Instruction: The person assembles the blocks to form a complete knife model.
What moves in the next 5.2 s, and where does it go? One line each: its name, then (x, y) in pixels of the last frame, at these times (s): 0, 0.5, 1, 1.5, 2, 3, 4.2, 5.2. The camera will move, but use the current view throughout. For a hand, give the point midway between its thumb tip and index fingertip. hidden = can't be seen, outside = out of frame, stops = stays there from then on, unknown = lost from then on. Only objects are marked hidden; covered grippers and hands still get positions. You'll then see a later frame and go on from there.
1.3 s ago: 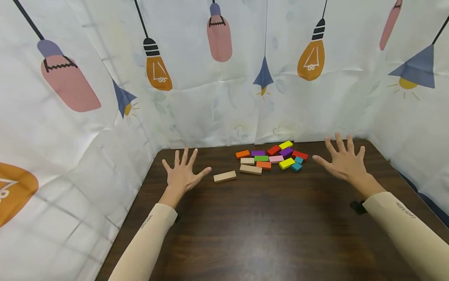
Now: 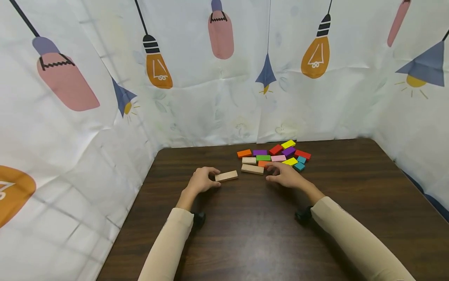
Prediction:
long plain wooden block: (253, 169) (253, 169) (253, 170) (253, 171) (255, 176) (253, 178) (249, 178) (248, 178)
right hand: (259, 173) (256, 171) (255, 172) (255, 173) (258, 177) (257, 181) (251, 180) (250, 180)

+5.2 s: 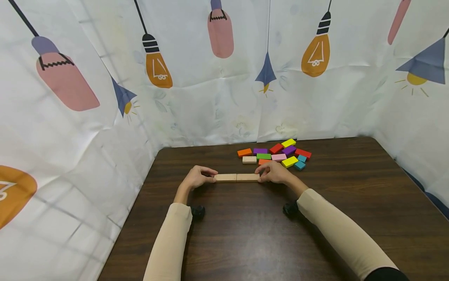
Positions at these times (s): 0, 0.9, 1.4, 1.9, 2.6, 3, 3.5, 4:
orange block: (265, 162) (265, 162) (266, 163) (266, 163) (268, 170) (270, 176) stops
right hand: (251, 179) (252, 178) (265, 165) (265, 165) (267, 172) (269, 177) stops

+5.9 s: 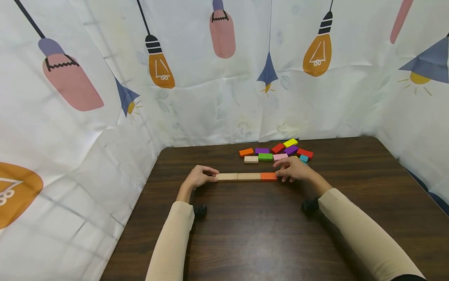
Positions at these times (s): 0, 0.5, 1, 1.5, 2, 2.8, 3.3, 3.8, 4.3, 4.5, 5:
yellow block: (293, 160) (293, 160) (291, 162) (288, 161) (289, 172) (289, 178) (287, 176) stops
right hand: (270, 171) (280, 156) (287, 161) (286, 162) (287, 174) (288, 179) (286, 178) stops

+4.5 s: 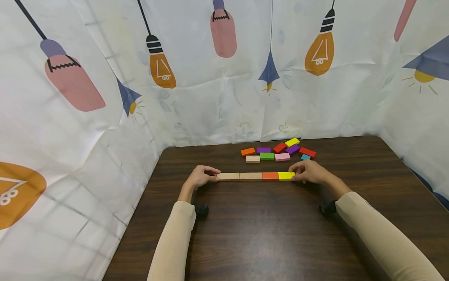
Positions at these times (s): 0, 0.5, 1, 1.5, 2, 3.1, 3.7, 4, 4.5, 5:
red block: (307, 152) (307, 152) (307, 152) (307, 152) (307, 152) (313, 152) (311, 168) (308, 176) (304, 176) (304, 175)
right hand: (285, 177) (285, 177) (285, 177) (299, 160) (309, 154) (313, 155) (312, 170) (308, 176) (305, 177) (303, 177)

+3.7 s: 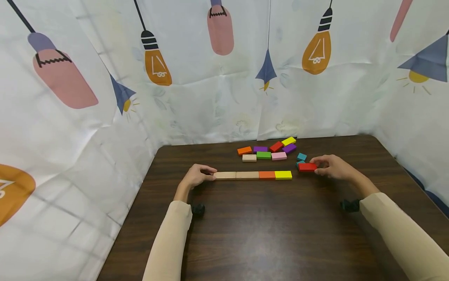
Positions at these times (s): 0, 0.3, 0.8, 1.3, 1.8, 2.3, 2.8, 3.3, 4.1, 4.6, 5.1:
red block: (307, 167) (304, 175) stops
pink block: (279, 156) (279, 156) (279, 156) (279, 156) (279, 156) (279, 156) (279, 156) (279, 156) (278, 157) (281, 158) (285, 164)
right hand: (308, 169) (304, 175) (301, 176) (300, 176) (299, 176) (300, 175) (295, 159) (281, 155) (277, 158) (280, 160) (285, 167)

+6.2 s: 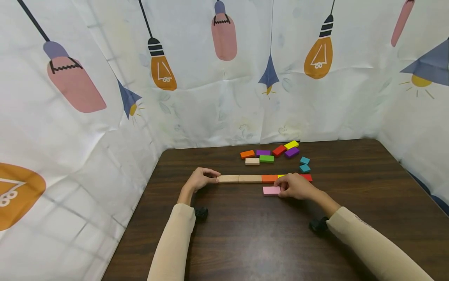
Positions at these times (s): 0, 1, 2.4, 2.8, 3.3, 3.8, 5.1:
pink block: (272, 190) (263, 188) (255, 186) stops
right hand: (272, 194) (262, 190) (253, 188) (253, 188) (263, 169) (265, 158) (266, 164)

